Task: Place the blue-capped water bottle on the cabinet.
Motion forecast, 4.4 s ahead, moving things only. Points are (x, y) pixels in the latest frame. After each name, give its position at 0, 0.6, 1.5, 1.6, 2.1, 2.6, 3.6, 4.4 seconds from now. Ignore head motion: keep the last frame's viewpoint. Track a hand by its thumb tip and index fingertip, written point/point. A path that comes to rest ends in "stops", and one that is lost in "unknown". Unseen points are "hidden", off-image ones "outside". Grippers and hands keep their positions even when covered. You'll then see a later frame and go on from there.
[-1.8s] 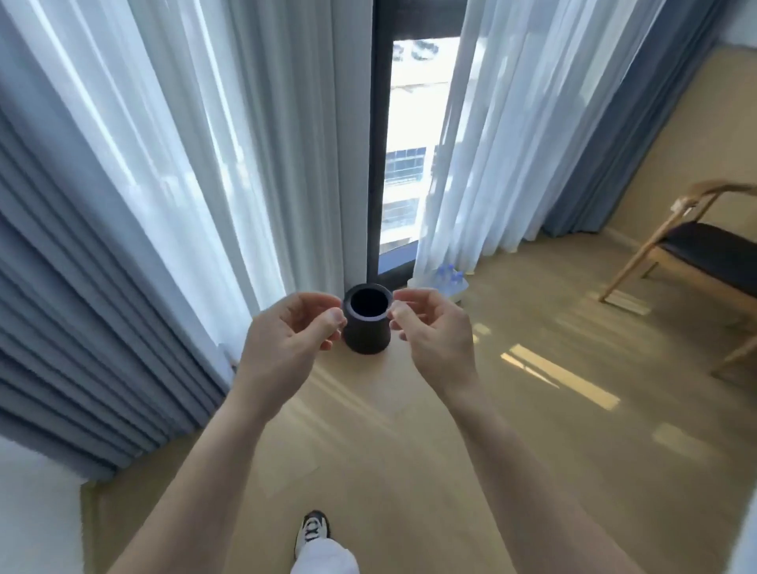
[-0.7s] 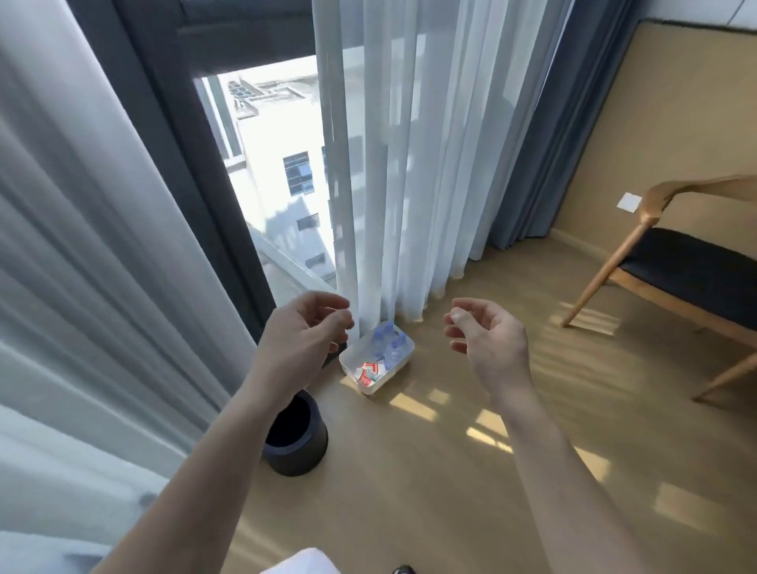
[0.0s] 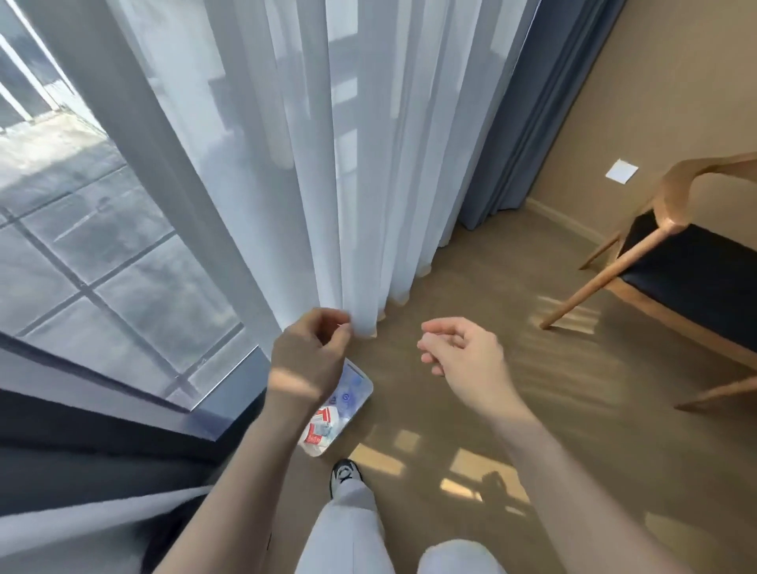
ribbed water bottle with logo on blue cap: (345, 402) (345, 402) (333, 397) (327, 393) (310, 315) hidden hidden hidden
smooth blue-capped water bottle: (356, 383) (356, 383) (361, 364) (364, 355) (347, 269) hidden hidden hidden
left hand: (345, 326)/(353, 324) (349, 407)/(339, 402) (342, 394)/(325, 391) (337, 390)/(319, 391) (323, 305)/(287, 296) unknown
right hand: (425, 340)/(420, 332) (384, 360)/(380, 358) (358, 365)/(361, 353) (361, 353)/(367, 341) (326, 254)/(325, 250) unknown

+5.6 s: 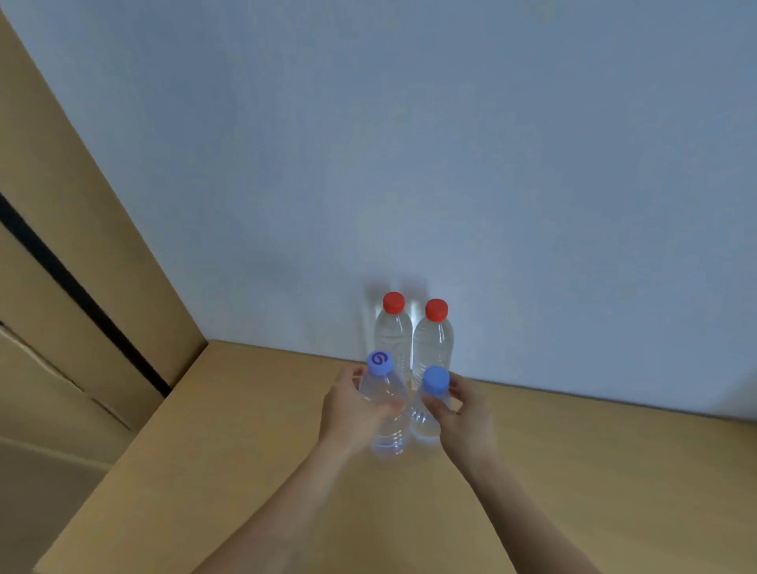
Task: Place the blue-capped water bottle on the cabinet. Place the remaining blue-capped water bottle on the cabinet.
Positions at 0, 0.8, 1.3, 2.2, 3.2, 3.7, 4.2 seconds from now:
ribbed water bottle with logo on blue cap: (384, 405) (386, 379) stops
smooth blue-capped water bottle: (431, 406) (429, 390) stops
left hand: (411, 404)/(378, 377) (384, 349)/(368, 318) outside unknown
right hand: (426, 398)/(428, 375) (425, 366)/(457, 359) outside unknown

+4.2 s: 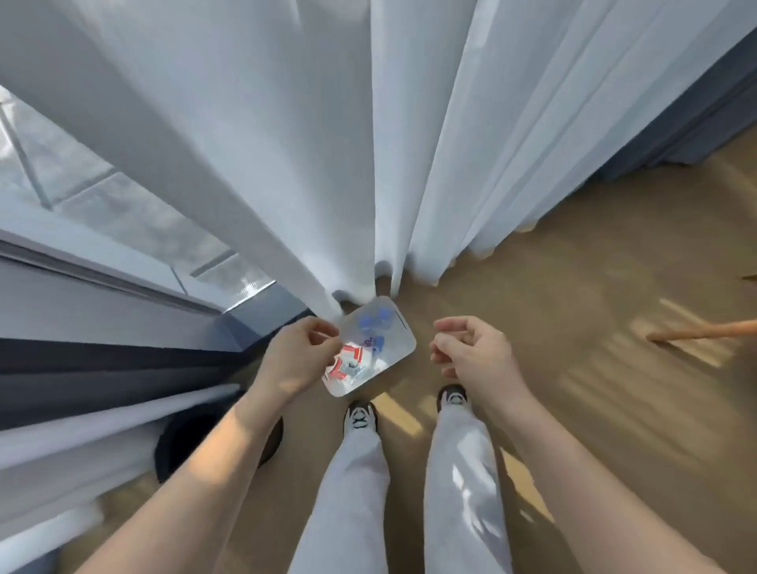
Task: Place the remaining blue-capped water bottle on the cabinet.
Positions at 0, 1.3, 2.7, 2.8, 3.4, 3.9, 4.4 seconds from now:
smooth blue-capped water bottle: (368, 324) (365, 306) hidden hidden hidden hidden hidden
smooth blue-capped water bottle: (383, 318) (393, 305) hidden hidden hidden hidden hidden
left hand: (341, 339)/(341, 334) (372, 310)/(368, 298) unknown
right hand: (438, 340)/(432, 329) (384, 304)/(392, 292) unknown

